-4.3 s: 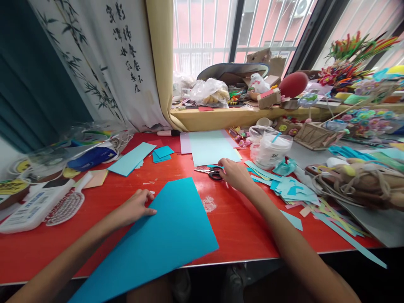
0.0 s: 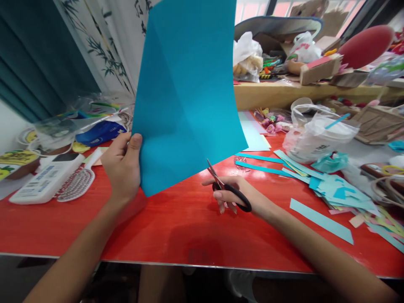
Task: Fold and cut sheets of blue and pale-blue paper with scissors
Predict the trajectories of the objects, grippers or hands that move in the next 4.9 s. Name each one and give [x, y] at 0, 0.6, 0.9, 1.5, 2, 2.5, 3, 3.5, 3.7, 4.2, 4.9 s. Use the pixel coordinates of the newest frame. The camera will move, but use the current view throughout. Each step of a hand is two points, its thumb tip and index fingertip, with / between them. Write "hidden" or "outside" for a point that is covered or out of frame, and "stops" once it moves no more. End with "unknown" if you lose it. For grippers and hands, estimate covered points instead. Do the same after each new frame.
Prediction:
blue paper sheet: [188, 94] [189, 94] [188, 94] [188, 95] [188, 96] [188, 94] [197, 98] [197, 100] [199, 101] [204, 105] [208, 112]
left hand: [139, 134]/[141, 147] [137, 135]/[141, 147] [136, 135]/[138, 151] [135, 134]/[138, 151] [136, 134]/[137, 151] [137, 134]/[139, 149] [145, 139]/[148, 149] [146, 138]/[149, 149] [149, 139]/[152, 150] [152, 141]/[157, 151] [158, 143]/[156, 159]
right hand: [213, 195]/[203, 184] [211, 193]/[202, 188] [209, 194]/[203, 190] [208, 194]/[207, 195] [209, 193]/[208, 194] [208, 194]/[208, 195] [209, 190]/[209, 194] [209, 191]/[210, 196] [209, 190]/[212, 197] [210, 188]/[211, 196] [209, 191]/[224, 204]

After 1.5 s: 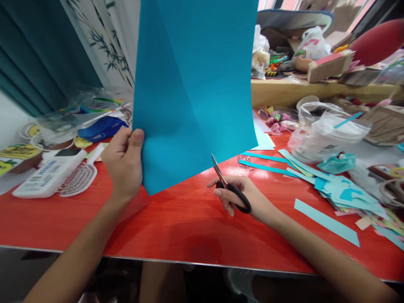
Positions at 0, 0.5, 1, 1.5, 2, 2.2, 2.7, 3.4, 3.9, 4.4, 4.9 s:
blue paper sheet: [194, 89] [194, 90] [194, 88] [203, 93] [203, 95] [206, 96] [211, 101] [215, 108] [216, 108] [216, 106] [218, 118]
left hand: [139, 129]/[141, 147] [140, 129]/[141, 146] [141, 129]/[142, 145] [149, 134]/[152, 145] [150, 134]/[153, 145] [153, 134]/[156, 146] [156, 137]/[160, 147] [162, 139]/[160, 155] [163, 140]/[159, 158] [164, 140]/[161, 157] [169, 144]/[166, 160]
right hand: [213, 192]/[210, 193] [213, 192]/[211, 192] [213, 193]/[212, 193] [213, 188]/[213, 193] [213, 189]/[214, 194] [214, 188]/[216, 195] [214, 187]/[215, 194] [214, 189]/[228, 202] [213, 189]/[225, 200] [218, 187]/[229, 202] [219, 186]/[231, 201]

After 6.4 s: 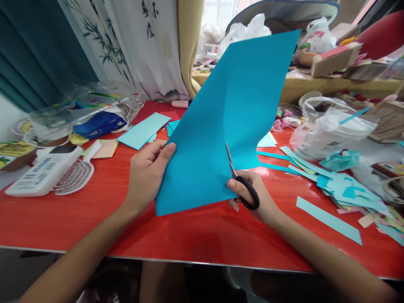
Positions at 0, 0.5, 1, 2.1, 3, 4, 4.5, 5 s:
blue paper sheet: [222, 123] [221, 126] [221, 127] hidden [216, 150] [207, 171] [196, 181] [197, 175]
black-handled scissors: [236, 177] [236, 176] [236, 176] [243, 184] [241, 167] [240, 168] [228, 187] [226, 183]
right hand: [223, 183]/[234, 193] [224, 183]/[238, 193] [223, 183]/[235, 194] [255, 192]/[226, 197] [234, 170]/[238, 183] [231, 172]/[237, 186] [221, 197]/[229, 209] [219, 190]/[228, 207]

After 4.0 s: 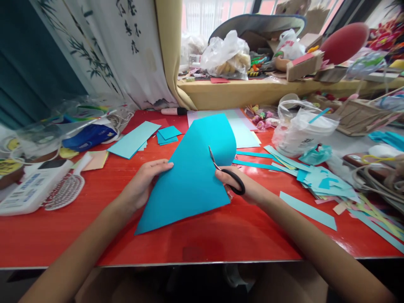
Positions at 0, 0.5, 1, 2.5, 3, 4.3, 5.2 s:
blue paper sheet: [193, 175] [183, 185] [184, 179] [186, 185] [186, 188] stops
black-handled scissors: [221, 170] [211, 189] [210, 185] [213, 185] [212, 185] [209, 183] [208, 183]
left hand: [175, 164]/[178, 166] [180, 169]/[181, 170] [177, 167]/[178, 167] [182, 172]/[185, 170] [184, 176]/[188, 172] [183, 173]/[186, 168] [183, 172]/[186, 167]
right hand: [212, 174]/[221, 187] [204, 198]/[214, 209] [203, 192]/[214, 207] [205, 190]/[213, 205] [201, 193]/[202, 200] [200, 192]/[214, 198] [200, 190]/[206, 199]

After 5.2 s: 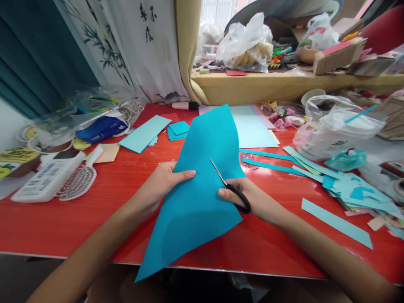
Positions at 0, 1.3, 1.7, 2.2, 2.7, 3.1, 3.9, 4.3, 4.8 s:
blue paper sheet: [198, 189] [199, 197] [200, 203] [202, 208] [204, 213] [204, 216] [207, 229] [209, 238] [208, 235]
left hand: [200, 171]/[200, 165] [202, 177]/[204, 176] [205, 181]/[208, 177] [205, 184]/[208, 181] [209, 187]/[208, 185] [209, 189]/[209, 189] [214, 195]/[217, 193] [215, 199]/[218, 196] [217, 202]/[222, 197]
right hand: [218, 192]/[222, 201] [215, 193]/[222, 199] [215, 192]/[217, 199] [216, 191]/[222, 199] [215, 191]/[222, 198] [215, 190]/[225, 198] [216, 192]/[232, 198] [218, 191]/[232, 197] [221, 193]/[228, 196]

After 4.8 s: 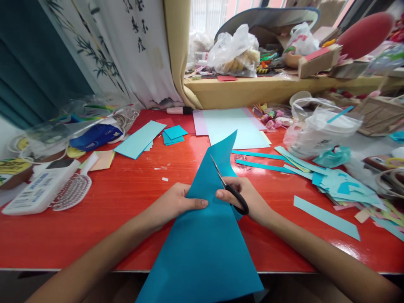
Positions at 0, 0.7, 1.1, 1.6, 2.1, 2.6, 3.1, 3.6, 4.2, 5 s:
blue paper sheet: [204, 237] [203, 242] [204, 244] [203, 244] [195, 223] [197, 226] [191, 216] [197, 202] [198, 215] [229, 203]
black-handled scissors: [226, 186] [228, 186] [227, 186] [227, 187] [244, 160] [247, 161] [249, 169] [253, 164] [253, 164] hidden
left hand: [211, 204]/[216, 199] [212, 207]/[217, 202] [213, 210]/[219, 205] [213, 209]/[217, 207] [201, 182]/[205, 182] [202, 182]/[204, 187] [195, 175]/[200, 181] [181, 161]/[188, 166] [186, 181]/[196, 154] [203, 202]/[221, 188]
right hand: [214, 196]/[222, 198] [214, 198]/[225, 198] [213, 197]/[227, 197] [211, 193]/[222, 198] [234, 160]/[234, 161] [246, 164]/[248, 158] [254, 173]/[249, 160] [224, 178]/[224, 179] [215, 189]/[232, 190] [241, 154]/[246, 164]

